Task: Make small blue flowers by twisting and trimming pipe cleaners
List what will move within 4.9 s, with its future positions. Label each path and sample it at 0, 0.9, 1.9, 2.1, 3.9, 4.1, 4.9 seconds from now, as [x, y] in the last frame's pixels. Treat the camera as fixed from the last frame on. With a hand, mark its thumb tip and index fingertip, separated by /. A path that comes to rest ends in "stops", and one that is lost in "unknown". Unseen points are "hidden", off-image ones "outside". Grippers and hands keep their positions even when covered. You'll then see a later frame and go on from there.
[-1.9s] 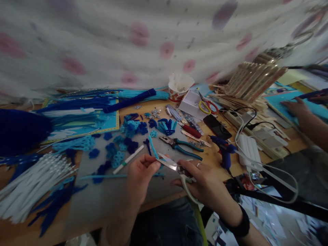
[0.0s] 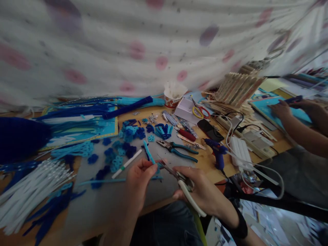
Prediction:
white-handled scissors: [179, 178] [177, 177] [175, 171] [174, 170] [168, 143] [173, 135] [165, 140]
light blue pipe cleaner flower with stem: [153, 161] [153, 158] [152, 156] [152, 155] [152, 150] [147, 146] [150, 146]
left hand: [158, 163]/[152, 167] [156, 161]/[152, 165] [155, 158]/[151, 162] [154, 158]/[150, 163] [156, 151]/[153, 156] [153, 145]/[149, 151] [154, 146]/[152, 154]
right hand: [167, 193]/[171, 180] [176, 190]/[169, 187] [174, 181]/[170, 184] [173, 182]/[171, 185] [155, 147]/[161, 145] [159, 137]/[164, 137] [151, 144]/[157, 141]

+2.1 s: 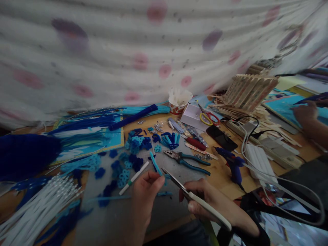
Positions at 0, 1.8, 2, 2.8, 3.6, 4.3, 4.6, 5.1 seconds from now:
white-handled scissors: [186, 191] [176, 156] [180, 147] [173, 153] [185, 157] [175, 182] stops
light blue pipe cleaner flower with stem: [160, 172] [159, 164] [154, 159] [157, 160] [155, 166] [166, 175] [167, 174] [168, 177]
left hand: [162, 175]/[159, 181] [163, 165]/[161, 170] [160, 159]/[156, 165] [162, 161]/[159, 168] [162, 164]/[159, 168] [168, 172]/[168, 177] [170, 173]/[170, 178] [171, 174]/[171, 180]
right hand: [186, 210]/[183, 208] [162, 161]/[169, 159] [166, 150]/[171, 149] [159, 159]/[164, 155] [171, 159]/[173, 159] [170, 206]/[160, 179] [169, 206]/[160, 182] [171, 207]/[164, 187]

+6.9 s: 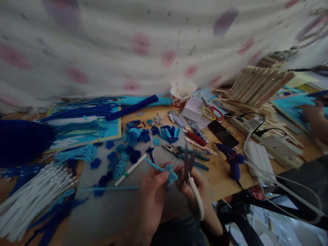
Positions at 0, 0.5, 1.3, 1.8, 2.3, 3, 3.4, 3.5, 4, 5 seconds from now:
white-handled scissors: [188, 176] [189, 169] [181, 167] [190, 165] [185, 164] [186, 171] [185, 164] [188, 164] [179, 180] [178, 175]
light blue pipe cleaner flower with stem: [166, 172] [167, 175] [159, 173] [159, 175] [162, 174] [161, 174] [161, 171] [160, 172] [154, 176] [155, 177]
left hand: [167, 170]/[168, 167] [170, 174]/[167, 180] [161, 173]/[157, 177] [159, 171]/[158, 172] [167, 176]/[164, 169] [161, 171]/[162, 173] [164, 169]/[165, 173] [163, 168]/[163, 171] [158, 174]/[158, 170] [156, 173]/[156, 171]
right hand: [182, 190]/[174, 173] [169, 171]/[177, 162] [166, 170]/[171, 163] [176, 164]/[177, 165] [189, 168]/[169, 165] [167, 172]/[173, 163] [168, 167]/[173, 161] [172, 165]/[176, 160] [181, 180]/[175, 167] [181, 175]/[176, 164]

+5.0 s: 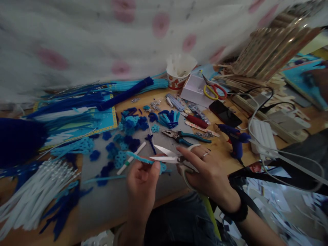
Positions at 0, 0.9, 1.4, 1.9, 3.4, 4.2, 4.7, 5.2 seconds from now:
white-handled scissors: [180, 160] [188, 158] [183, 173] [184, 172] [199, 159] [191, 157] [200, 155] [190, 182]
light blue pipe cleaner flower with stem: [155, 164] [157, 162] [161, 161] [163, 161] [177, 176] [165, 169] [163, 166] [150, 162]
left hand: [156, 160]/[156, 159] [158, 156]/[158, 158] [162, 158]/[163, 156] [164, 158]/[165, 160] [178, 170]/[178, 177] [166, 167]/[167, 171] [164, 162]/[162, 169] [153, 158]/[153, 164]
right hand: [182, 160]/[177, 149] [184, 159]/[182, 152] [190, 189]/[175, 187] [188, 186]/[178, 187] [179, 174]/[186, 160] [167, 167]/[178, 156] [178, 158]/[186, 153] [180, 197]/[179, 182]

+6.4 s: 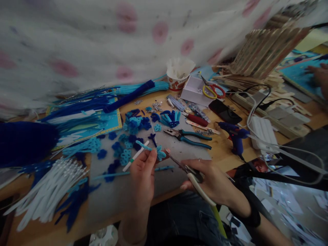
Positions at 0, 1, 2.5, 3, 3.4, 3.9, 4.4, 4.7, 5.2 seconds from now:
white-handled scissors: hidden [187, 170] [190, 167] [193, 169] [194, 171] [195, 169] stops
light blue pipe cleaner flower with stem: [156, 152] [158, 150] [159, 150] [162, 154] stops
left hand: [157, 147]/[159, 154] [160, 146]/[160, 151] [161, 146]/[160, 152] [165, 149]/[163, 153] [167, 151]/[162, 158] [166, 149]/[164, 154] [169, 150]/[165, 154] stops

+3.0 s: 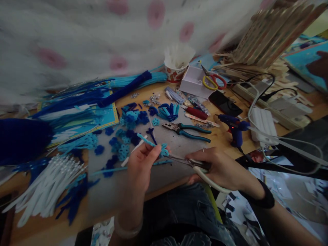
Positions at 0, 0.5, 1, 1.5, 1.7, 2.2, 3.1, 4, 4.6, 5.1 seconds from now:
white-handled scissors: [192, 163] [193, 165] [194, 163] [194, 162] [194, 162] [194, 161] [195, 139] [190, 141] [190, 140] [189, 143]
light blue pipe cleaner flower with stem: [160, 149] [161, 151] [160, 149] [161, 149] [162, 148] [161, 149] [157, 141] [166, 149] [160, 147] [170, 156]
left hand: [163, 144]/[161, 148] [165, 146]/[160, 153] [164, 144]/[163, 149] [167, 144]/[163, 149] [168, 145]/[163, 150] [167, 144]/[163, 148] [157, 139]/[153, 143] [169, 149]/[167, 152] [161, 146]/[157, 150] [174, 156]/[170, 159]
right hand: [184, 182]/[189, 172] [188, 180]/[197, 177] [190, 182]/[195, 173] [190, 183]/[194, 171] [191, 182]/[195, 171] [191, 181]/[192, 167] [178, 147]/[182, 139] [170, 151]/[177, 142] [171, 146]/[179, 138] [170, 156]/[176, 143]

